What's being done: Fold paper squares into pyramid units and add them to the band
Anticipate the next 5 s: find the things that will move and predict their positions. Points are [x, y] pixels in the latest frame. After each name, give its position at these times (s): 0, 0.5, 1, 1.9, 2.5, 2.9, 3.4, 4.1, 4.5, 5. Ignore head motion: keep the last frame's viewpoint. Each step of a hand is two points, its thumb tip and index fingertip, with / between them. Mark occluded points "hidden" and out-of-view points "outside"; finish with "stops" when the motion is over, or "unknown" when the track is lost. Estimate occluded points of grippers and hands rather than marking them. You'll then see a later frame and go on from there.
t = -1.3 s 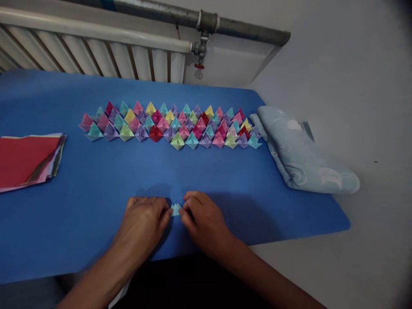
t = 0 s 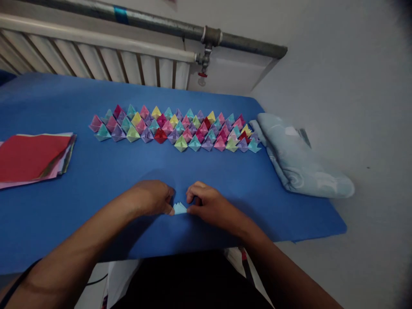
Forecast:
light blue origami unit: [180, 209] [178, 208] [178, 209] [178, 210] [167, 178] [168, 178] [170, 180] [168, 175] stops
left hand: [170, 211]/[164, 209] [171, 210]/[164, 208] [168, 210]/[162, 209] [167, 211]/[160, 209] [160, 168]/[161, 168] [159, 172]/[161, 173] [166, 178]/[168, 179] [165, 172]/[166, 176] [162, 171]/[160, 174] [158, 168]/[157, 172]
right hand: [191, 208]/[189, 207] [183, 210]/[184, 205] [191, 208]/[187, 205] [180, 211]/[178, 201] [179, 179]/[170, 177] [176, 178]/[171, 171] [173, 178]/[168, 177] [175, 175]/[169, 176] [178, 175]/[174, 176] [181, 176]/[177, 177]

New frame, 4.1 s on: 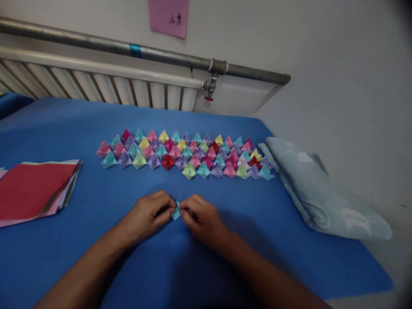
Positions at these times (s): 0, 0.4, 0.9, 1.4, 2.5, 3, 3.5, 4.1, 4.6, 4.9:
light blue origami unit: [176, 211] [175, 211] [175, 209] [176, 209] [175, 206] [174, 201] [174, 203] [173, 205] [173, 205] [176, 206]
left hand: [172, 208]/[173, 212] [169, 206]/[167, 210] [165, 203]/[164, 206] [171, 210]/[167, 204] [167, 205]/[166, 209] [168, 197]/[170, 199] [168, 195]/[169, 193] [173, 191]/[178, 194] [172, 202]/[175, 199] [174, 202]/[175, 202]
right hand: [183, 210]/[177, 212] [187, 211]/[182, 213] [189, 211]/[186, 215] [187, 215]/[185, 223] [182, 202]/[177, 202] [178, 195]/[177, 198] [173, 195]/[172, 197] [184, 202]/[175, 196] [181, 208]/[176, 195] [182, 204]/[176, 198]

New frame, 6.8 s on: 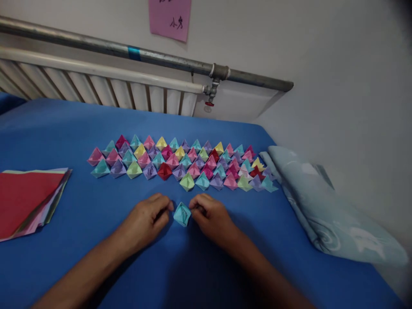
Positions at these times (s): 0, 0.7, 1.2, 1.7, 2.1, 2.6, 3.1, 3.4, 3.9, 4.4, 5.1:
light blue origami unit: [182, 215] [182, 214] [181, 215] [181, 213] [181, 214] [182, 214] [182, 215] [182, 214] [181, 213] [181, 213] [170, 184]
left hand: [167, 209]/[171, 212] [171, 218]/[178, 221] unknown
right hand: [195, 209]/[190, 212] [192, 215]/[182, 218] [193, 217]/[183, 221] [193, 222]/[185, 226] [192, 222]/[185, 225] [194, 222]/[186, 222] [188, 209]/[185, 209] [191, 210]/[189, 212] [194, 230]/[187, 231] [185, 226]/[184, 230] [172, 188]/[171, 193]

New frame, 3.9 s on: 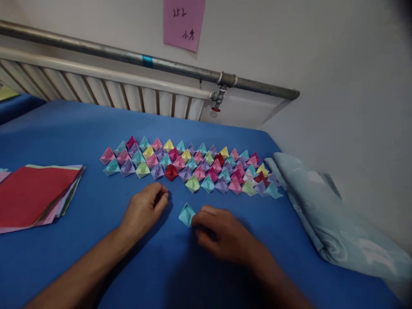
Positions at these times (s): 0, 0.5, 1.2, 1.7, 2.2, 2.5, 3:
light blue origami unit: [187, 215] [186, 214] [176, 186] stops
left hand: [167, 194]/[167, 197] [165, 193]/[165, 196] [159, 189]/[162, 191] [161, 191]/[163, 192] [178, 194]/[175, 189] [177, 191]/[174, 188] [176, 191]/[173, 189]
right hand: [200, 231]/[193, 232] [191, 227]/[190, 231] [179, 189]/[177, 194] [177, 190]/[176, 189] [200, 197]/[198, 197] stops

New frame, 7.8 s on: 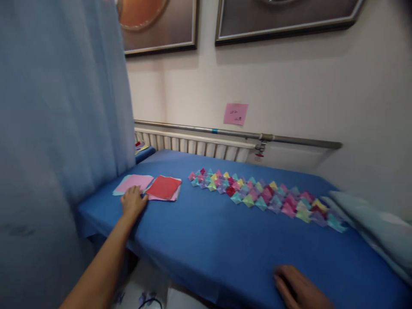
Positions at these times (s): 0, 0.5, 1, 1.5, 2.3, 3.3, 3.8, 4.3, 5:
pink paper square: [134, 183] [131, 184] [140, 183] [254, 268] [255, 263] [253, 261] [250, 265] [252, 261] [253, 262]
left hand: [144, 194]/[140, 186] [141, 194]/[136, 190] [142, 203]/[145, 200] [233, 290]/[241, 277] [237, 257]/[235, 260] [233, 244]/[223, 256] [230, 251]/[216, 259] [231, 245]/[222, 257] [229, 247]/[227, 249]

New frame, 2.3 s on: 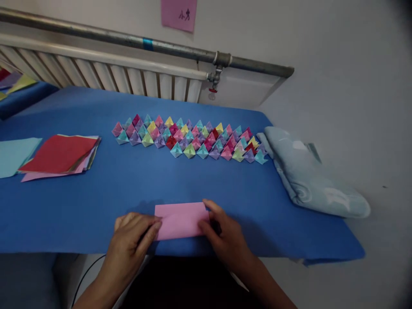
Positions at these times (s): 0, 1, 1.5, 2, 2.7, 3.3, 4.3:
left hand: [159, 225]/[161, 225] [161, 208]/[154, 219] [161, 213]/[150, 220] [161, 208]/[153, 219] [160, 210]/[160, 209] [190, 219]/[165, 213] [190, 220]/[166, 215]
right hand: [204, 220]/[202, 202] [206, 208]/[199, 213] [207, 209]/[199, 214] [207, 207]/[200, 214] [207, 208]/[200, 213] [202, 215]/[198, 217] [199, 258]/[194, 230]

